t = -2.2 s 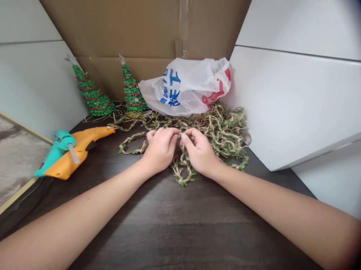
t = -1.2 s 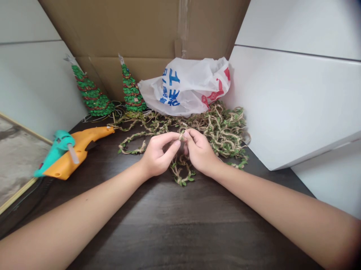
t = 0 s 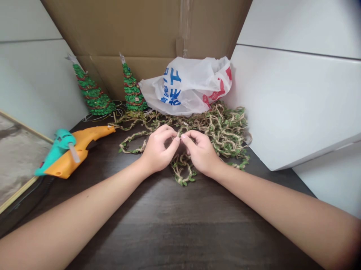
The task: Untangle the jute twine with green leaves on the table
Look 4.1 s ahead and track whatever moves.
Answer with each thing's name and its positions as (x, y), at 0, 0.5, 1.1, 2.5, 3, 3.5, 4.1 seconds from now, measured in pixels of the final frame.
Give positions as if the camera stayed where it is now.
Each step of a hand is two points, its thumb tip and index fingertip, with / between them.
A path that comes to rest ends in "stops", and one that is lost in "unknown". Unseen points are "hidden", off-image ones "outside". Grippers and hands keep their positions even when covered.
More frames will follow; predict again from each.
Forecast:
left hand: (179, 137)/(179, 143) (178, 140)/(178, 144) (178, 141)/(178, 139) (180, 141)/(185, 134) (173, 134)/(180, 135) (179, 139)/(177, 146) (180, 137)/(186, 141)
right hand: (181, 136)/(182, 145) (179, 138)/(182, 147) (180, 138)/(182, 147) (180, 135)/(180, 141) (180, 136)/(179, 140) (182, 134)/(181, 139) (183, 133)/(182, 136)

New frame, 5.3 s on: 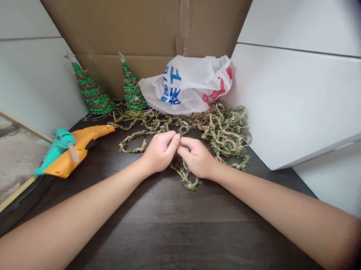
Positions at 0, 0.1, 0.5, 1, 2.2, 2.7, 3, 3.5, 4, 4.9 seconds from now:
left hand: (180, 136)/(172, 149) (180, 137)/(172, 149) (175, 136)/(166, 147) (173, 134)/(176, 129) (173, 132)/(177, 132) (181, 143)/(175, 156) (177, 139)/(179, 147) (178, 135)/(183, 133) (179, 135)/(183, 135) (179, 135)/(182, 136)
right hand: (177, 147)/(176, 154) (178, 145)/(178, 153) (186, 138)/(191, 147) (183, 137)/(187, 146) (179, 136)/(180, 146) (180, 135)/(184, 148) (180, 135)/(183, 146) (178, 137)/(178, 145) (178, 139)/(179, 145) (179, 141)/(181, 149)

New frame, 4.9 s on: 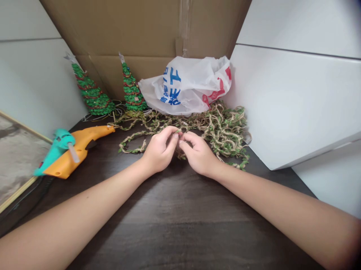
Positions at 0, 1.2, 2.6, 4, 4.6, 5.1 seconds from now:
left hand: (179, 136)/(182, 136) (178, 136)/(174, 147) (177, 135)/(176, 131) (173, 134)/(174, 123) (176, 133)/(178, 134) (174, 136)/(177, 134)
right hand: (179, 141)/(181, 149) (177, 142)/(173, 141) (176, 137)/(177, 137) (184, 132)/(184, 141) (177, 139)/(177, 140) (179, 137)/(179, 143)

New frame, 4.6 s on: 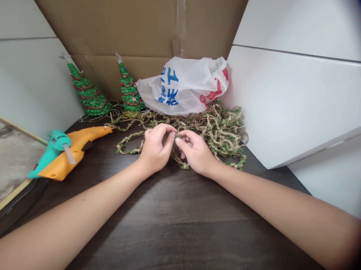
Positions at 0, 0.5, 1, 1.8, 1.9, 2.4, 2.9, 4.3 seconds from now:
left hand: (173, 134)/(176, 134) (172, 136)/(175, 134) (184, 157)/(209, 144) (178, 142)/(186, 133) (178, 142)/(184, 134) (176, 139)/(179, 141) (182, 147)/(180, 156) (174, 133)/(175, 141)
right hand: (175, 139)/(175, 141) (176, 137)/(177, 143) (178, 146)/(177, 150) (178, 136)/(179, 144) (179, 135)/(181, 144) (180, 134)/(185, 146) (179, 134)/(182, 144) (176, 139)/(177, 146)

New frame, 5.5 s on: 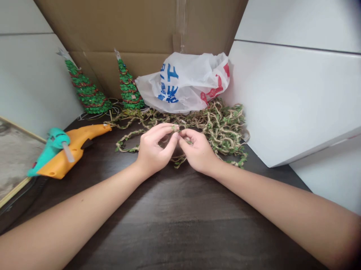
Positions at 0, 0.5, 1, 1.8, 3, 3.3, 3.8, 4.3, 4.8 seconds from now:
left hand: (177, 136)/(180, 132) (174, 132)/(176, 132) (173, 134)/(168, 142) (167, 129)/(170, 132) (176, 137)/(177, 145) (179, 142)/(182, 149) (177, 135)/(181, 134) (174, 133)/(177, 133) (173, 133)/(168, 145)
right hand: (175, 137)/(175, 142) (178, 132)/(180, 139) (176, 136)/(177, 141) (188, 125)/(190, 132) (181, 131)/(182, 136) (180, 133)/(183, 144) (178, 135)/(177, 142) (177, 136)/(174, 135) (175, 138)/(173, 143)

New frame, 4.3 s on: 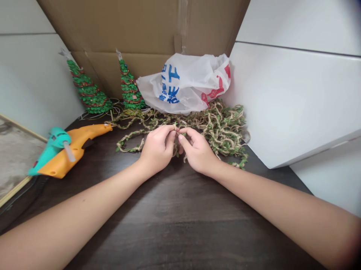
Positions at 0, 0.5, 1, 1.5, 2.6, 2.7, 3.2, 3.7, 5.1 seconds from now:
left hand: (175, 133)/(178, 134) (174, 133)/(169, 145) (175, 139)/(169, 149) (175, 138)/(170, 148) (176, 135)/(178, 136) (174, 134)/(176, 138) (184, 143)/(183, 152) (180, 139)/(183, 147) (179, 139)/(175, 146)
right hand: (178, 136)/(175, 135) (176, 138)/(173, 143) (178, 137)/(176, 143) (187, 131)/(187, 137) (178, 135)/(175, 135) (179, 135)/(178, 131) (182, 132)/(180, 132) (180, 137)/(181, 145) (177, 141)/(180, 148)

